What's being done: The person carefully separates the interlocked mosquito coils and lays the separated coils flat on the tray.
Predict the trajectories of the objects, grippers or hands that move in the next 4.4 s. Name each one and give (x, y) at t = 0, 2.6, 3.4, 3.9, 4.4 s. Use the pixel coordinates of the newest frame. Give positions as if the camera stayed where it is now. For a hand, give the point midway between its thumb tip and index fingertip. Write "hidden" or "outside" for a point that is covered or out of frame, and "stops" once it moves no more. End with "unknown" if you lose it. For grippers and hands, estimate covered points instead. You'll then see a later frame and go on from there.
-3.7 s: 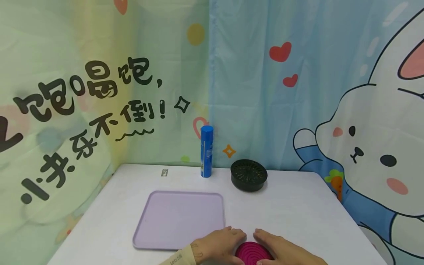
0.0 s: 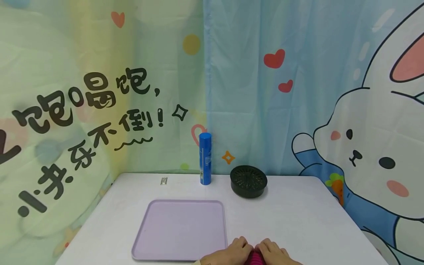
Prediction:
magenta spiral mosquito coil: hidden (256, 255) (258, 228) (257, 225) (257, 223)
magenta spiral mosquito coil: hidden (256, 255) (258, 228) (257, 225) (257, 223)

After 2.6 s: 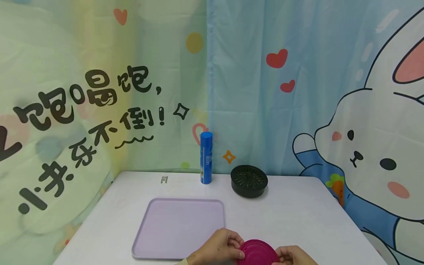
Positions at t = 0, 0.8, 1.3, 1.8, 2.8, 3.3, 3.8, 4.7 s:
magenta spiral mosquito coil: (257, 255) (259, 228) (258, 224) stops
magenta spiral mosquito coil: (257, 255) (259, 228) (258, 224) stops
left hand: (249, 249) (248, 220) (247, 217) (247, 216) stops
right hand: (274, 258) (275, 223) stops

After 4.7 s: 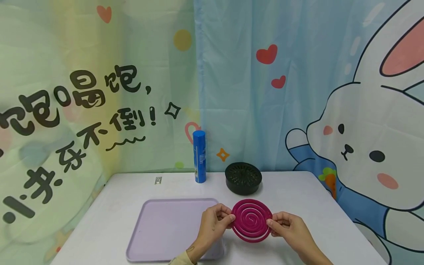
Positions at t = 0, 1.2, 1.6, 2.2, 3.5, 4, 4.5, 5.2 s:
magenta spiral mosquito coil: (251, 219) (249, 215) (249, 214) (248, 210) (245, 207) (245, 208) (243, 208) (244, 217)
left hand: (238, 212) (236, 209) (237, 208) (238, 208) (242, 210) (241, 209) (241, 205) (245, 205)

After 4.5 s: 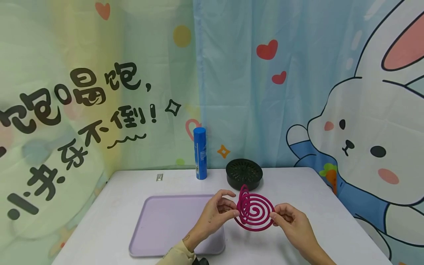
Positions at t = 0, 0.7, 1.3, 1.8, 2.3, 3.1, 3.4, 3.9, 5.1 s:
magenta spiral mosquito coil: (244, 205) (244, 213) (243, 221) (243, 226) (242, 227) (239, 228) (235, 227) (233, 227) (231, 236)
magenta spiral mosquito coil: (255, 212) (255, 218) (256, 224) (257, 227) (257, 226) stops
left hand: (242, 201) (245, 201) (247, 209) (247, 215) (246, 211) (244, 210) (243, 209) (242, 208) (237, 215)

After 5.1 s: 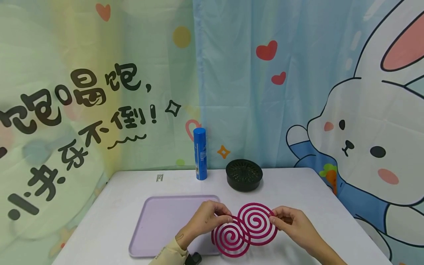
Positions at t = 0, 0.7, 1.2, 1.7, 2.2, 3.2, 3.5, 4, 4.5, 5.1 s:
magenta spiral mosquito coil: (231, 236) (234, 233) (234, 231) (233, 232) (230, 226) (230, 225) (230, 225) (227, 217) (224, 213) (217, 212)
magenta spiral mosquito coil: (256, 223) (257, 221) (257, 220) (259, 218) (262, 212) (261, 208) (261, 207) (263, 205) (262, 205) (256, 206)
left hand: (237, 215) (236, 216) (236, 214) (234, 214) (229, 211) (228, 209) (228, 209) (224, 203) (220, 200) (213, 199)
right hand: (272, 214) (272, 211) (272, 210) (274, 209) (277, 204) (277, 200) (277, 199) (280, 198) (278, 199) (272, 199)

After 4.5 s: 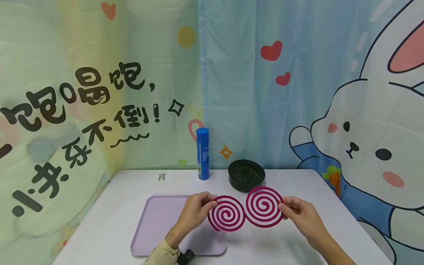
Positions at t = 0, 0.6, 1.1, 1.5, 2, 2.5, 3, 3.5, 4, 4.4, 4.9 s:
magenta spiral mosquito coil: (227, 213) (219, 213) (212, 212) (205, 211) (197, 213) (190, 214) (185, 216) (180, 217) (175, 218) (171, 219) (169, 220)
magenta spiral mosquito coil: (264, 206) (258, 207) (250, 207) (243, 207) (232, 210) (227, 211) (220, 215) (216, 216) (210, 217) (207, 217) (205, 217)
left hand: (222, 200) (215, 200) (207, 200) (200, 199) (191, 201) (185, 204) (180, 205) (175, 207) (170, 208) (167, 209) (164, 209)
right hand: (281, 200) (275, 201) (266, 200) (259, 200) (249, 202) (243, 204) (236, 206) (232, 209) (226, 208) (223, 209) (221, 209)

